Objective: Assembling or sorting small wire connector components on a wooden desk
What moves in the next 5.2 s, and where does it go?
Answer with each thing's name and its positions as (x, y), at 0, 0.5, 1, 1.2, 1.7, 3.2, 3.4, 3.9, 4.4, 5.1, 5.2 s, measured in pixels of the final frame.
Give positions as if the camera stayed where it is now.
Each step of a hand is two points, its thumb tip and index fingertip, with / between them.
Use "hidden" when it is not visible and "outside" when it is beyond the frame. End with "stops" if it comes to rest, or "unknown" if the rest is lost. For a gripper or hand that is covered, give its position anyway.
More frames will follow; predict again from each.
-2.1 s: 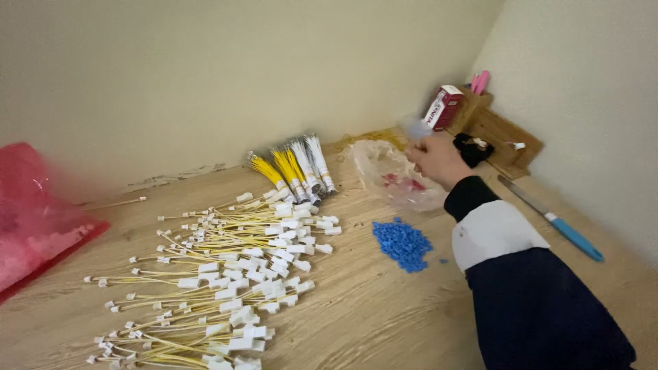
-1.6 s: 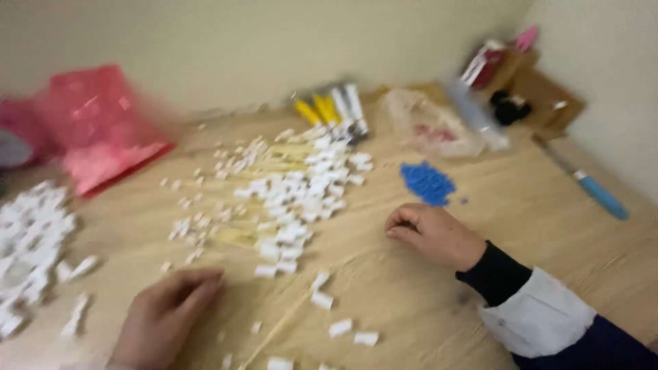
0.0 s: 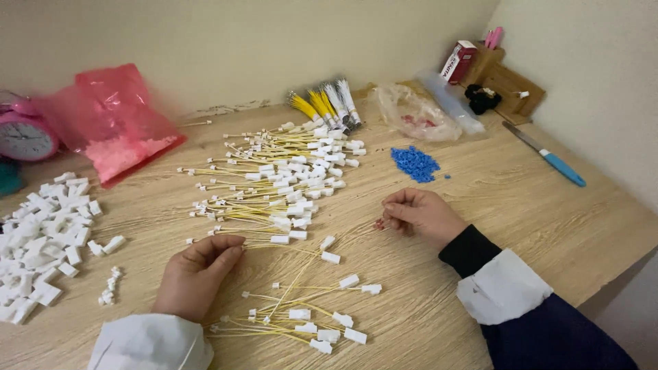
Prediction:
yellow wire with white connectors: (288, 249) (284, 248) (267, 255) (228, 256) (208, 253) (198, 262) stops
left hand: (238, 251)/(242, 243) (240, 252)/(243, 244) (244, 249)/(247, 237) (246, 248)/(249, 236) (247, 247)/(249, 237) (245, 247)/(251, 243) (246, 249)/(253, 244) (245, 244)/(250, 236) (242, 244)/(233, 226) stops
right hand: (387, 207)/(387, 208) (386, 215)/(378, 211) (298, 231)/(294, 224) (257, 233)/(250, 221) (251, 239)/(237, 232) (242, 241)/(223, 238) (240, 245)/(222, 242) (242, 243)/(226, 241) (244, 244)/(233, 237) (245, 246)/(237, 243) (245, 246)/(236, 243)

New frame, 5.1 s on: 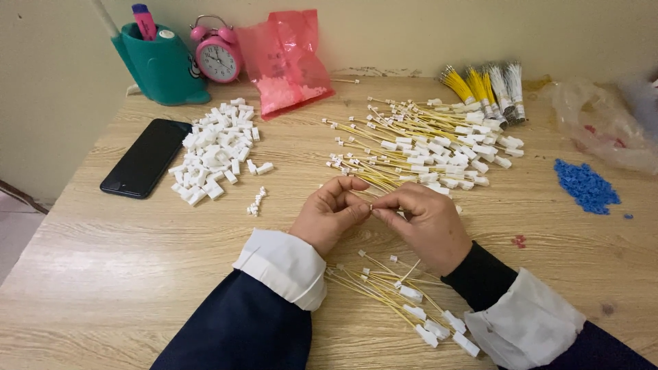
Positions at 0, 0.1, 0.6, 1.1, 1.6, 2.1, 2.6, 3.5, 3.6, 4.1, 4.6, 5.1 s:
yellow wire with white connectors: (413, 268) (413, 268) (413, 268) (413, 268) (416, 253) (423, 195) (404, 213) (397, 225) (406, 222) (424, 227) stops
left hand: (371, 209)/(366, 187) (371, 209)/(366, 187) (369, 211)/(366, 187) (373, 212)/(373, 186) (361, 199)/(360, 185) (359, 196)/(361, 184) (374, 213)/(381, 206) (368, 207)/(372, 204) (361, 205)/(366, 203) (363, 202)/(363, 204) (364, 206)/(365, 208) (370, 205)/(370, 209)
right hand: (379, 210)/(373, 204) (379, 209)/(372, 204) (379, 211)/(372, 205) (380, 212)/(374, 206) (426, 250)/(413, 240) (441, 197)/(436, 190) (415, 215)/(413, 210) (415, 222)/(411, 221) (423, 221)/(418, 214) (533, 244)/(530, 240) (514, 239)/(515, 244) (467, 204)/(468, 199)

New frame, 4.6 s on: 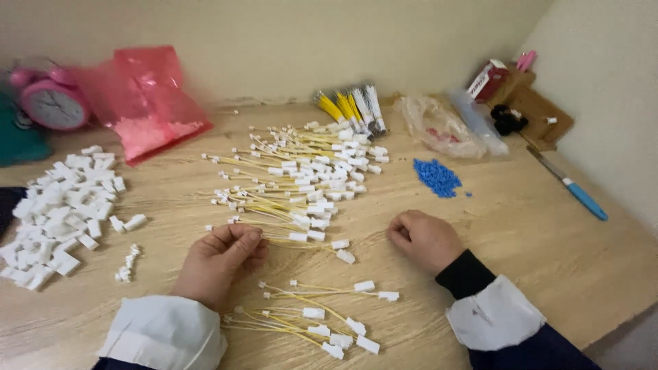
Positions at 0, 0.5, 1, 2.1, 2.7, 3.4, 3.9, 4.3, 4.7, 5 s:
yellow wire with white connectors: (306, 247) (304, 246) (270, 237) (259, 232) stops
left hand: (256, 236)/(257, 237) (261, 233)/(262, 237) (262, 230)/(264, 225) (258, 227)/(256, 219) (258, 227)/(255, 218) (256, 225)/(252, 216) (260, 228)/(256, 213) (257, 229)/(252, 210) (265, 229)/(261, 211) (244, 219)/(241, 210)
right hand: (392, 232)/(395, 236) (343, 213)/(344, 209) (267, 234)/(266, 228) (263, 227)/(258, 225) (256, 230)/(256, 226) (263, 232)/(258, 226) (261, 231)/(256, 226) (261, 233)/(256, 226) (265, 234)/(256, 226) (282, 241)/(275, 236)

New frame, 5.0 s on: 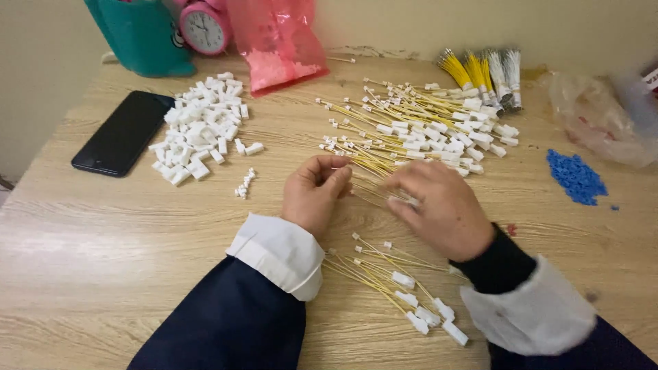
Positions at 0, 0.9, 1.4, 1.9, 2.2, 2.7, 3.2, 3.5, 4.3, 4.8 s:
yellow wire with white connectors: (365, 183) (379, 191) (379, 191) (379, 191) (379, 191) (379, 191) hidden hidden hidden hidden
yellow wire with white connectors: (424, 260) (404, 203) (447, 209) (456, 210) (456, 211) (445, 214) (411, 211) (365, 197) (381, 194) (383, 190)
left hand: (350, 170)/(348, 161) (378, 205)/(382, 197) (364, 199)/(367, 189) (367, 200)/(370, 191) (369, 200)/(371, 192) (370, 202)/(372, 193) (370, 198)/(373, 191) (370, 194)/(373, 185) (371, 193)/(374, 186) (370, 191)/(371, 179)
right hand: (389, 202)/(383, 195) (393, 209)/(395, 206) (524, 239)/(523, 231) (527, 243)/(522, 237) (514, 244)/(510, 240) (501, 242)/(501, 240) (430, 205)/(429, 209) (384, 184)/(379, 180) (395, 176)/(387, 178) (391, 182)/(390, 177)

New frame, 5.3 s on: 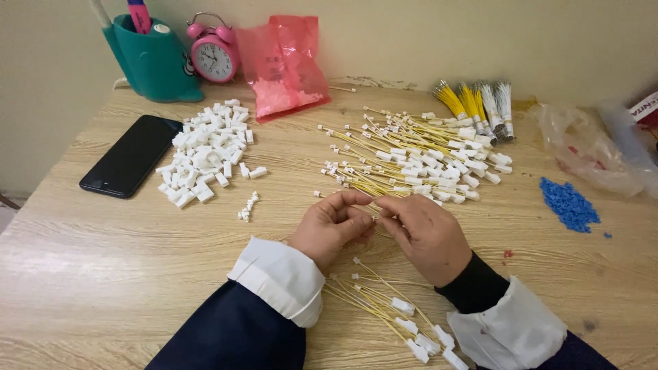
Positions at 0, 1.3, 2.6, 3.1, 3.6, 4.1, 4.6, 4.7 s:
left hand: (371, 221)/(370, 202) (366, 218)/(362, 199) (373, 217)/(373, 199) (367, 212)/(365, 194) (372, 216)/(371, 198) (337, 190)/(332, 176) (359, 205)/(362, 194) (359, 205)/(362, 195)
right hand: (382, 215)/(375, 198) (373, 218)/(367, 205) (377, 222)/(375, 206) (381, 218)/(382, 194) (379, 220)/(377, 213) (388, 267)/(392, 261) (395, 283)/(402, 273) (395, 283)/(403, 274)

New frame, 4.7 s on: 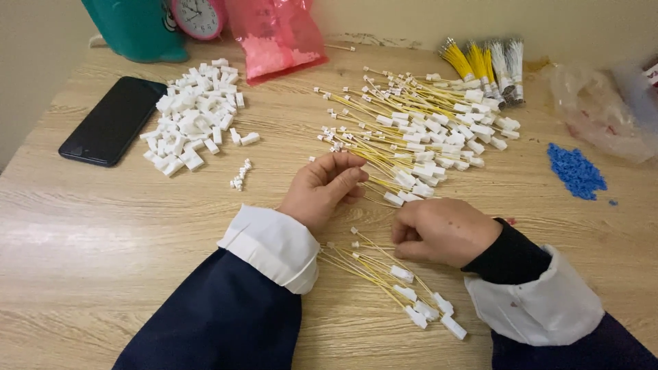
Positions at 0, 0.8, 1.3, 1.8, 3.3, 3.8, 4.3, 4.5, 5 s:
yellow wire with white connectors: (376, 187) (364, 184) (364, 184) (364, 184) hidden hidden hidden hidden hidden
yellow wire with white connectors: (396, 248) (409, 219) (393, 207) (394, 207) (372, 189) (371, 188) (370, 185) (369, 185) (376, 192)
left hand: (358, 171)/(362, 161) (374, 195)/(374, 182) (355, 182)/(358, 169) (354, 176)/(355, 169) (362, 183)/(366, 175) (360, 177)/(365, 170) (361, 175)/(365, 172) (361, 174)/(366, 175) (369, 180)/(373, 178)
right hand: (395, 251)/(403, 242) (405, 219)/(404, 222) (533, 209)/(534, 201) (508, 233)/(507, 228) (374, 174)/(371, 179) (377, 172)/(371, 179) (373, 174)/(370, 168) (372, 176)/(367, 168) (378, 171)/(375, 183)

